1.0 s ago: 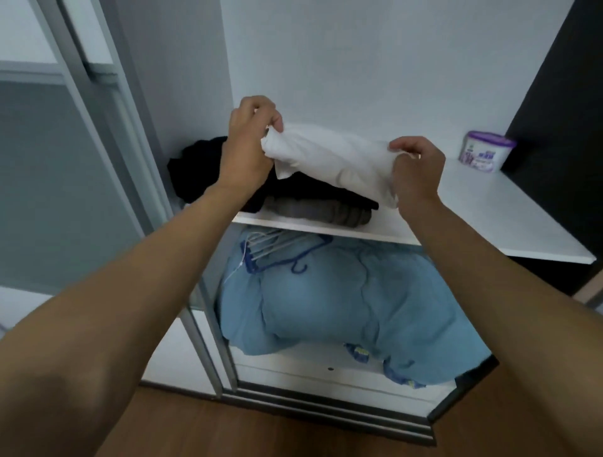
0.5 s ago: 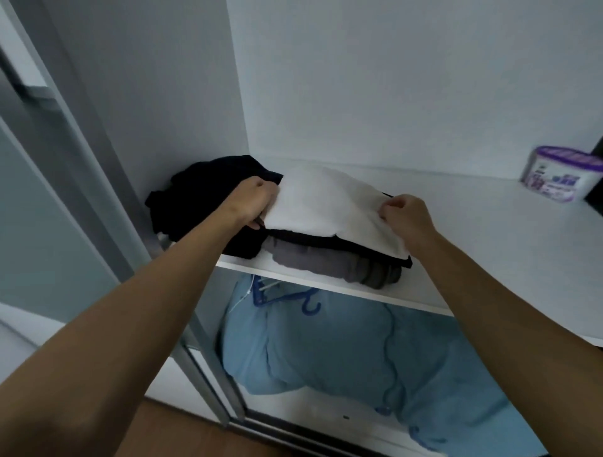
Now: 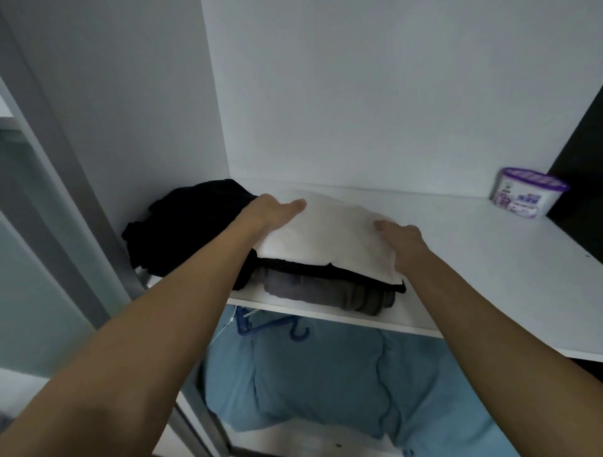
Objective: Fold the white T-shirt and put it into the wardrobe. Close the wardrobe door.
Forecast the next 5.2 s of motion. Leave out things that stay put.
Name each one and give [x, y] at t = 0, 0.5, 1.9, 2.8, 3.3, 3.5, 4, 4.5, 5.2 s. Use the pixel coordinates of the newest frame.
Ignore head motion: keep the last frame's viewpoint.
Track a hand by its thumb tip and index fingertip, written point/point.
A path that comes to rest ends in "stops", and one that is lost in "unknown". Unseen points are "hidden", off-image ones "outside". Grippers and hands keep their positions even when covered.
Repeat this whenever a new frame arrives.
folded white T-shirt: [330, 236] [335, 233] [312, 228] [343, 186] [345, 176] [346, 177] [337, 183] stops
pile of black clothes: [188, 226] [188, 226] [195, 233] [242, 197] [245, 192] [247, 190] [236, 194] stops
stack of folded gray and black clothes: [325, 285] [325, 285] [313, 283] [330, 221] [332, 209] [336, 209] [328, 216] stops
sliding wardrobe door with frosted glass panel: [28, 184] [28, 184] [28, 184] [28, 184] [28, 184] [28, 184] [28, 184] [42, 206] [103, 251]
left hand: [305, 199]/[273, 209] [287, 181]/[282, 184] [237, 210]/[238, 191] [258, 187]/[251, 183] [263, 183]/[255, 179] [261, 186]/[255, 179] [210, 265]/[221, 252] [114, 289]/[112, 274] [191, 308]/[207, 295]
right hand: [371, 223]/[382, 234] [390, 222]/[385, 218] [344, 217]/[354, 211] [319, 187]/[330, 176] [320, 178]/[330, 167] [322, 178]/[330, 168] [279, 202]/[273, 200] [72, 221]/[92, 215] [189, 237]/[207, 224]

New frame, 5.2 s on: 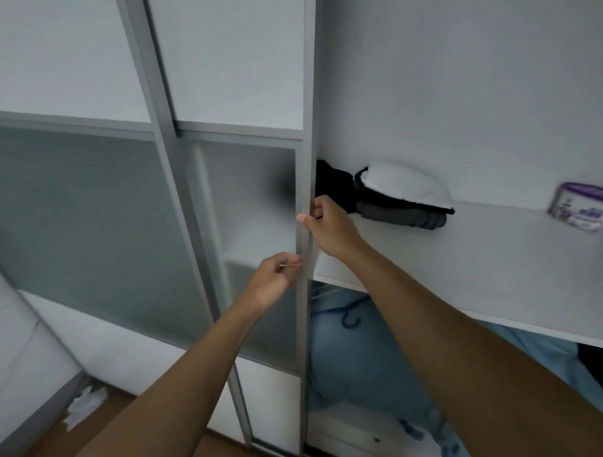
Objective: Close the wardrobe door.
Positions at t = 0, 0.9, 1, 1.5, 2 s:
sliding wardrobe door with frosted glass panel: [247, 217] [383, 230] [400, 233] [489, 254] [553, 266]
left hand: [292, 270]/[303, 262] [499, 239]/[542, 202] [522, 242]/[574, 208] outside outside
right hand: [298, 214]/[308, 207] outside outside outside outside

